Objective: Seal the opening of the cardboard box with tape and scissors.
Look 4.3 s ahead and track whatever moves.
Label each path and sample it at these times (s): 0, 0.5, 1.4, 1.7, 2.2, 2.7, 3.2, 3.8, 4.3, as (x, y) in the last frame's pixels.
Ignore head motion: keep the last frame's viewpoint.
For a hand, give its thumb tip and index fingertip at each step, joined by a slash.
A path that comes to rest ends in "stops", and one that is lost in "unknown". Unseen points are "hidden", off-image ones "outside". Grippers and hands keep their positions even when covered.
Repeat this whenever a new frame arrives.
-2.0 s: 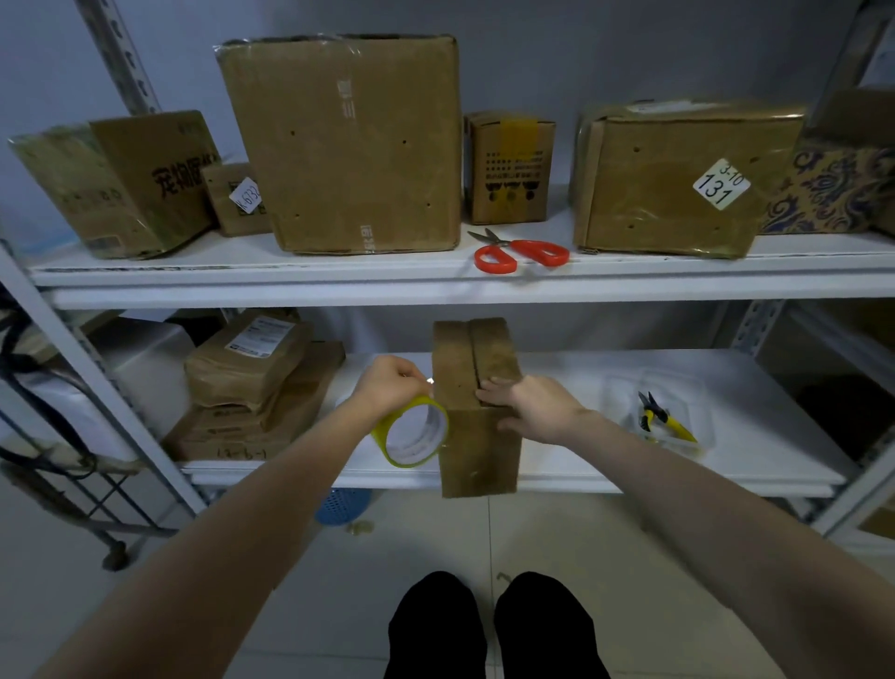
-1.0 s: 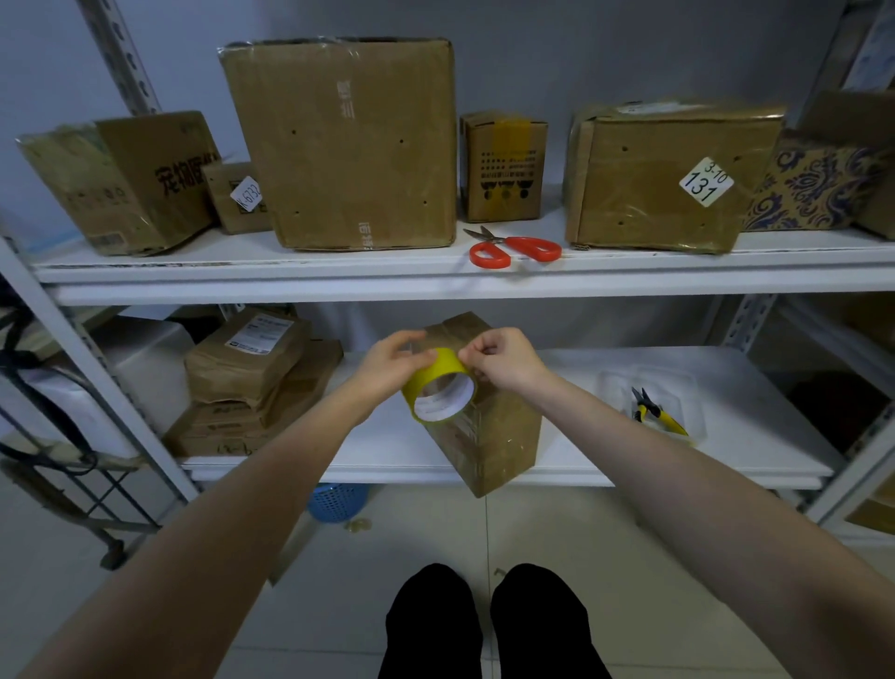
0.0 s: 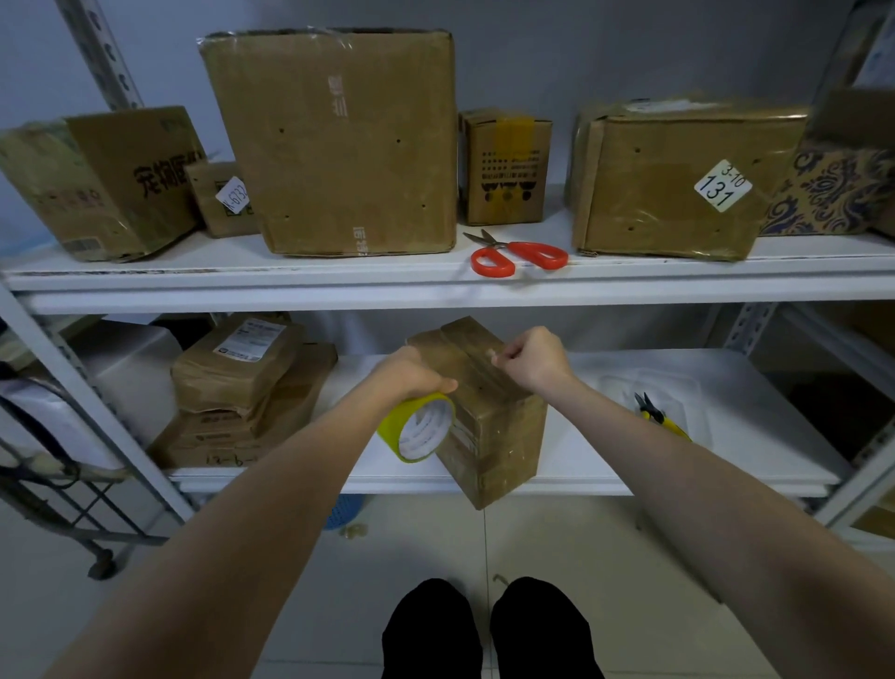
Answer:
yellow tape roll: (417, 426) (419, 441) (437, 453) (439, 456) (448, 471) (456, 467) (443, 458) stops
small cardboard box with center seam: (480, 410) (480, 410) (478, 411) (480, 411) (457, 399) stops
red-handled scissors: (512, 255) (512, 255) (512, 255) (512, 255) (512, 255) (512, 255) (491, 258) (563, 430) (514, 427)
left hand: (457, 381)/(435, 375) (454, 403)/(432, 399) (446, 411)/(475, 389) (448, 413)/(443, 422) (464, 426)/(451, 428) (469, 421)/(458, 409) (455, 415)/(449, 407) (456, 416)/(450, 416) (459, 422)/(461, 425)
right hand: (491, 353)/(497, 364) (492, 378)/(506, 384) (482, 401)/(484, 393) (472, 413)/(481, 396) (491, 405)/(481, 369) (505, 280)/(502, 276) (481, 261)/(515, 257) (533, 421)/(577, 449) (481, 415)/(522, 439)

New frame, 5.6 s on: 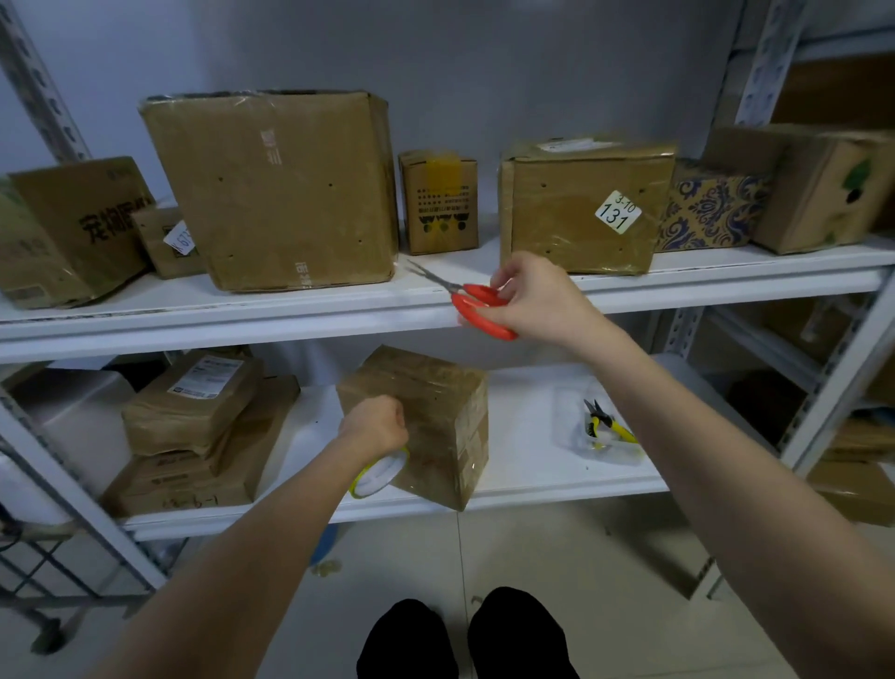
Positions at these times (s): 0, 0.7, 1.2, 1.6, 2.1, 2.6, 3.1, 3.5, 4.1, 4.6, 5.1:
yellow tape roll: (378, 472) (379, 476) (361, 478) (361, 472) (361, 466) (362, 452) (381, 416) (362, 418) (333, 440) (299, 386) (300, 402)
small cardboard box with center seam: (420, 423) (420, 423) (414, 421) (416, 421) (445, 427) stops
red-handled scissors: (471, 301) (428, 273) (452, 273) stops
left hand: (397, 429)/(404, 432) (398, 433)/(400, 441) (372, 429)/(380, 435) (373, 427)/(376, 434) (372, 422)/(377, 425) (380, 400)/(382, 411) (399, 402)/(383, 365) (375, 389)/(364, 391) (359, 404)/(384, 390) (359, 388)/(399, 386) (359, 400)/(392, 401)
right hand: (454, 311)/(489, 292) (426, 252)/(433, 249) (416, 418)/(430, 398) (427, 418)/(435, 399) (488, 402)/(479, 388) (388, 402)/(392, 413) (407, 370)/(410, 384) (424, 373)/(428, 389) (435, 378)/(443, 386) (428, 380)/(437, 392) (419, 389)/(437, 384)

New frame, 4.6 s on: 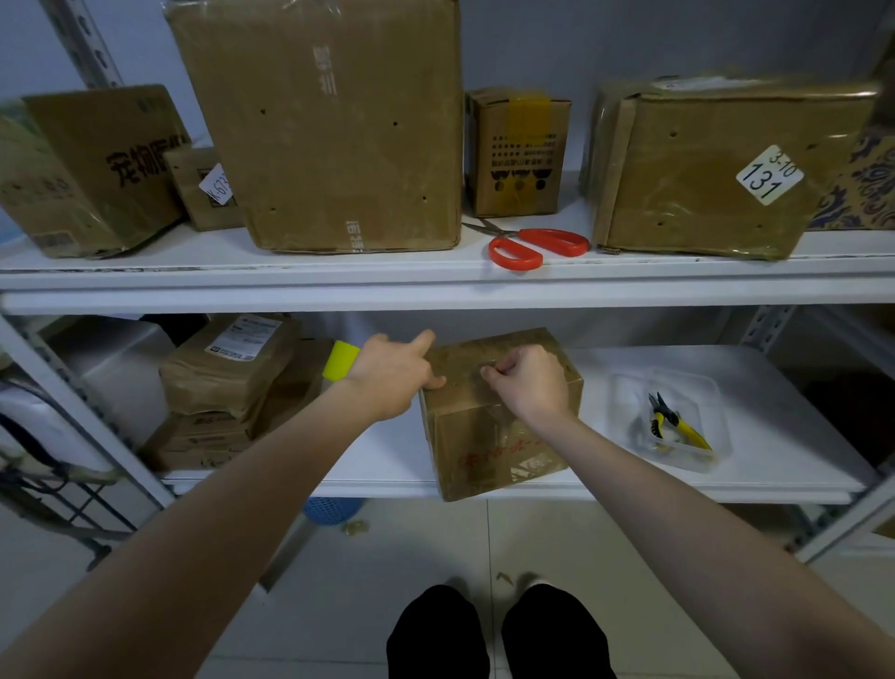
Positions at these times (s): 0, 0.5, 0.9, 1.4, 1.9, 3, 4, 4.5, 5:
yellow tape roll: (343, 363) (342, 380) (347, 385) (394, 438) (409, 475) (448, 481) stops
small cardboard box with center seam: (499, 413) (499, 413) (502, 413) (488, 408) (483, 407) (483, 395) stops
red-handled scissors: (529, 244) (529, 244) (529, 244) (529, 244) (529, 244) (529, 244) (504, 244) (541, 314) (549, 459)
left hand: (408, 370)/(452, 369) (407, 383)/(442, 385) (412, 393)/(440, 398) (419, 396)/(411, 393) (433, 442)/(425, 445) (465, 434)/(465, 437) unknown
right hand: (484, 365)/(493, 379) (474, 374)/(495, 371) (436, 406)/(452, 396) (485, 403)/(460, 380) (461, 397)/(480, 405) (469, 400)/(477, 379) (505, 240)/(539, 240) (516, 313)/(551, 342) (513, 446)/(565, 479)

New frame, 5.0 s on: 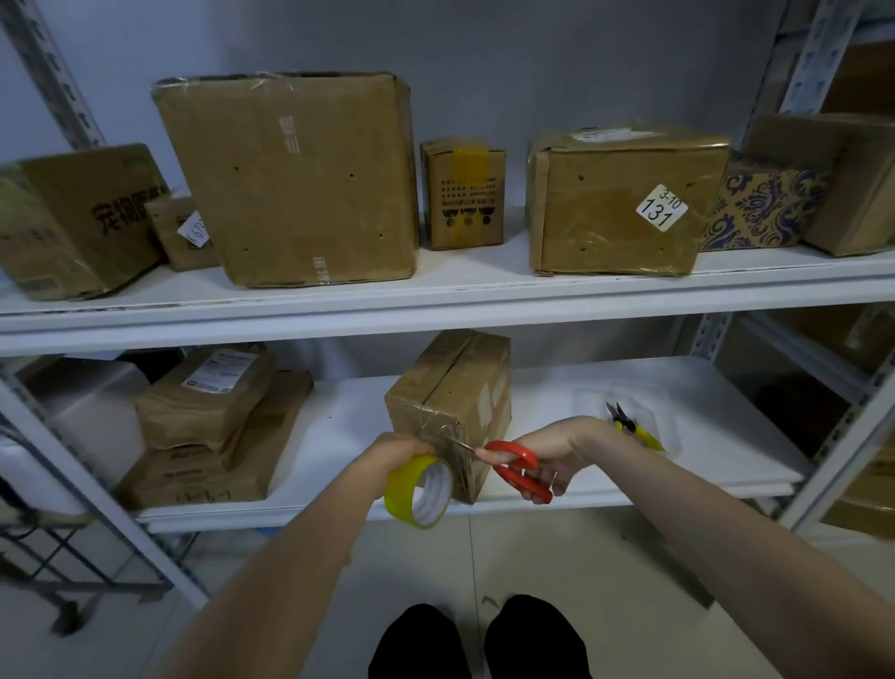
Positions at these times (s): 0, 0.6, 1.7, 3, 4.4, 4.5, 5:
yellow tape roll: (418, 490) (413, 493) (379, 453) (369, 469) (399, 455) (404, 453) (421, 432)
red-handled scissors: (509, 465) (481, 451) (490, 358) (478, 271) stops
left hand: (434, 452)/(428, 452) (428, 455)/(425, 455) (391, 406)/(394, 414) (388, 425)/(388, 432) (420, 413)/(421, 417) (419, 409)/(426, 416) (424, 405)/(418, 390)
right hand: (471, 452)/(521, 480) (447, 449)/(489, 466) (478, 362)/(512, 351) (434, 437)/(434, 397) (443, 422)/(452, 406) (436, 403)/(435, 405) (449, 393)/(451, 404)

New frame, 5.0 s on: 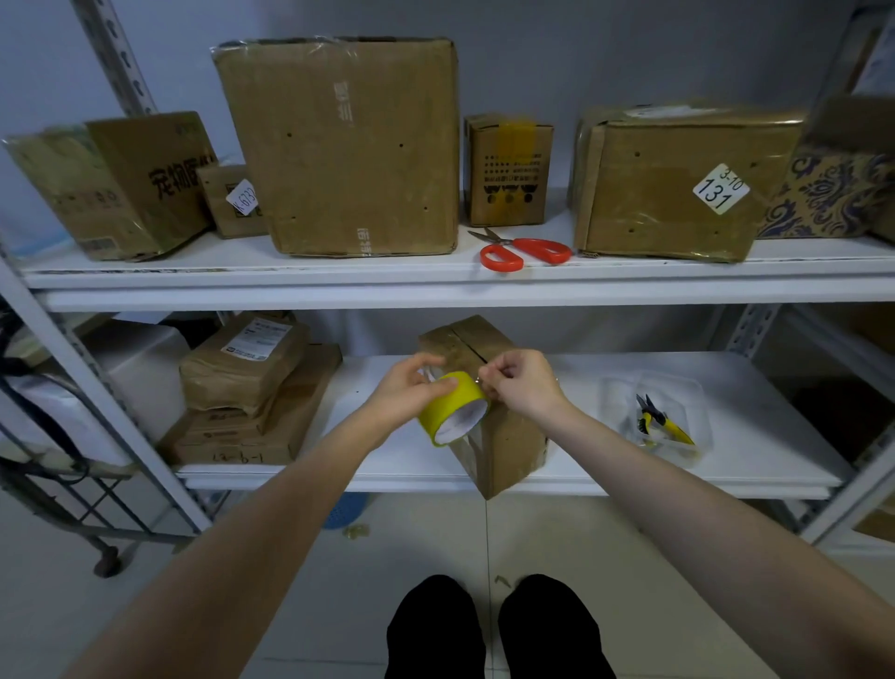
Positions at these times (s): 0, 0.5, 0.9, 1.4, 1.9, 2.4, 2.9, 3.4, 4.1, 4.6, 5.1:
yellow tape roll: (453, 407) (421, 434) (412, 441) (404, 441) (416, 447) (424, 447) (437, 469) (462, 465) (469, 472) (468, 464) (459, 466)
small cardboard box with center seam: (488, 406) (488, 406) (488, 406) (488, 406) (488, 406) (481, 404) (461, 399) stops
left hand: (457, 382)/(452, 367) (443, 385)/(416, 404) (436, 407)/(469, 375) (434, 401)/(476, 388) (435, 408)/(474, 393) (445, 404)/(478, 394) (461, 433)/(458, 437) (472, 427)/(476, 426) (475, 422)/(453, 448) (471, 425)/(475, 425) (474, 422)/(467, 423)
right hand: (482, 372)/(484, 382) (505, 347)/(509, 360) (501, 366)/(506, 381) (503, 374)/(515, 390) (509, 368)/(504, 362) (506, 382)/(502, 374) (490, 414)/(482, 379) (501, 405)/(483, 373) (469, 400)/(482, 380) (507, 248)/(510, 238) (501, 263)/(531, 255)

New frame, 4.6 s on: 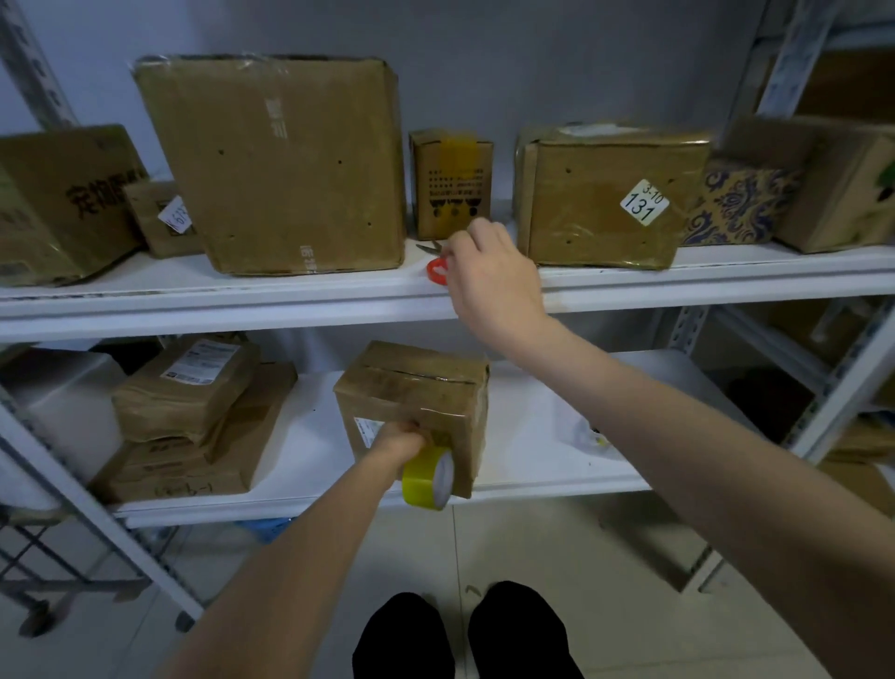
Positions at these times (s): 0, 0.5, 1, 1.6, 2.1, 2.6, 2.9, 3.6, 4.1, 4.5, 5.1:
yellow tape roll: (428, 476) (419, 478) (415, 483) (418, 494) (409, 490) (379, 477) (382, 470) (370, 460) (350, 486) (356, 485) (377, 405)
small cardboard box with center seam: (415, 416) (415, 416) (415, 416) (415, 416) (415, 416) (415, 416) (415, 416) (415, 416) (416, 417) (418, 413) (417, 434)
red-handled scissors: (439, 263) (462, 269) (498, 369) (499, 457) (482, 449) (486, 458) (508, 431) (444, 258) (461, 260) stops
left hand: (429, 436)/(433, 436) (432, 433)/(425, 434) (430, 440)/(417, 437) (421, 450)/(412, 453) (420, 446)/(410, 440) (389, 423)/(391, 433) (397, 417)/(403, 426) (385, 408)/(391, 413) (362, 437)/(371, 444) (368, 439)/(373, 444) (369, 359)/(371, 345)
right hand: (452, 261)/(454, 251) (447, 276)/(476, 267) (465, 374)/(503, 386) (467, 455)/(497, 472) (457, 457)/(478, 459) (445, 471)/(477, 466) (482, 438)/(492, 443) (439, 261)/(461, 251) (424, 413)/(428, 383) (425, 422)/(426, 391) (383, 354)/(385, 364)

